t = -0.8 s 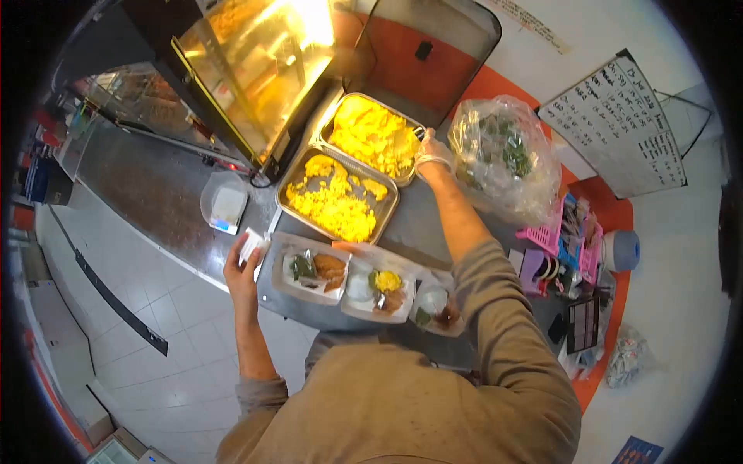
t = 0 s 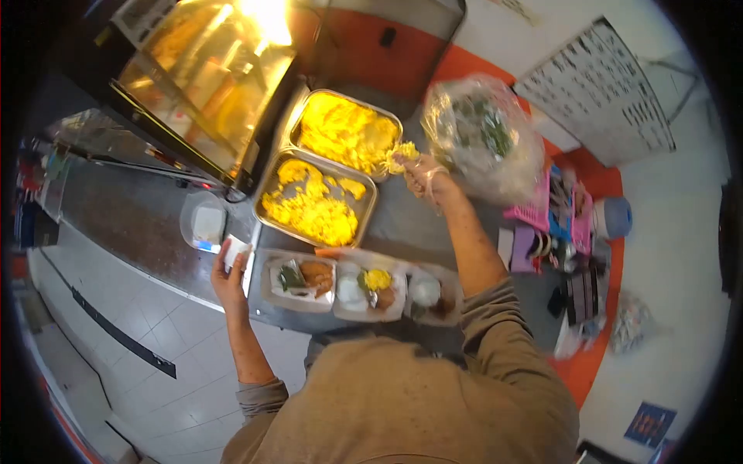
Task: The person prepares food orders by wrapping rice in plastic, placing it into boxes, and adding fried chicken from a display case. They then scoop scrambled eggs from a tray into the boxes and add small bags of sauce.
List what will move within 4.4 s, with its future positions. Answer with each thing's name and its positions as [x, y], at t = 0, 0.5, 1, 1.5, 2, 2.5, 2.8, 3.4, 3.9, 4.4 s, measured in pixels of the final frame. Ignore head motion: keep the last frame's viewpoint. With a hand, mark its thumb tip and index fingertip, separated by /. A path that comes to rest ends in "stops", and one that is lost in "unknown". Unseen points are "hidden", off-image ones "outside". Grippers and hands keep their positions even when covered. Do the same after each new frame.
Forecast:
black serving scoop: [402, 160] [452, 291] [409, 158] [354, 138] [377, 130] [313, 296] [303, 265] [282, 198] [313, 214] [313, 214]
white paper slip: [237, 252] [265, 286] [266, 343] [268, 390] [270, 364] [277, 394] [267, 403] [205, 352] hidden hidden
portion of scrambled egg: [402, 154] [432, 234] [452, 294] stops
portion of scrambled egg: hidden hidden hidden hidden [374, 121] [310, 300] [318, 301] stops
left hand: [239, 256]/[230, 241] [258, 292]/[251, 274] [262, 348]/[251, 332] [265, 392]/[256, 384] [268, 368]/[258, 357] [279, 395]/[260, 388] [270, 404]/[253, 398] [209, 354]/[199, 341] [244, 225]/[241, 219] [275, 255]/[274, 251]
right hand: [396, 158]/[404, 170] [452, 307]/[465, 287] [418, 176]/[424, 152] [356, 145]/[363, 133] [367, 138]/[377, 133] [328, 303]/[318, 279] [311, 287]/[305, 267] [286, 211]/[293, 203] [384, 37]/[408, 21] outside

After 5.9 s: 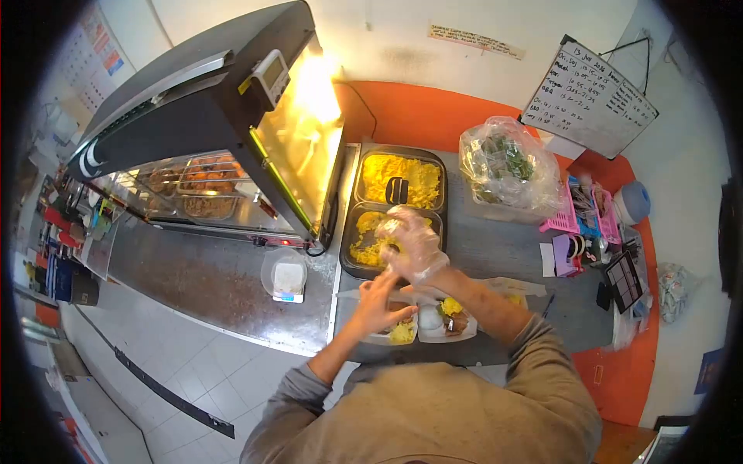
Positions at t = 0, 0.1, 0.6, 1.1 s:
white paper slip: hidden [355, 267] [229, 273] [261, 272]
left hand: [412, 310]/[401, 277] [403, 304]/[365, 266] [277, 274]/[233, 260] [288, 283]/[260, 265]
right hand: [392, 249]/[392, 233] [392, 236]/[398, 222] [295, 316]/[288, 300] [526, 324]/[524, 324]

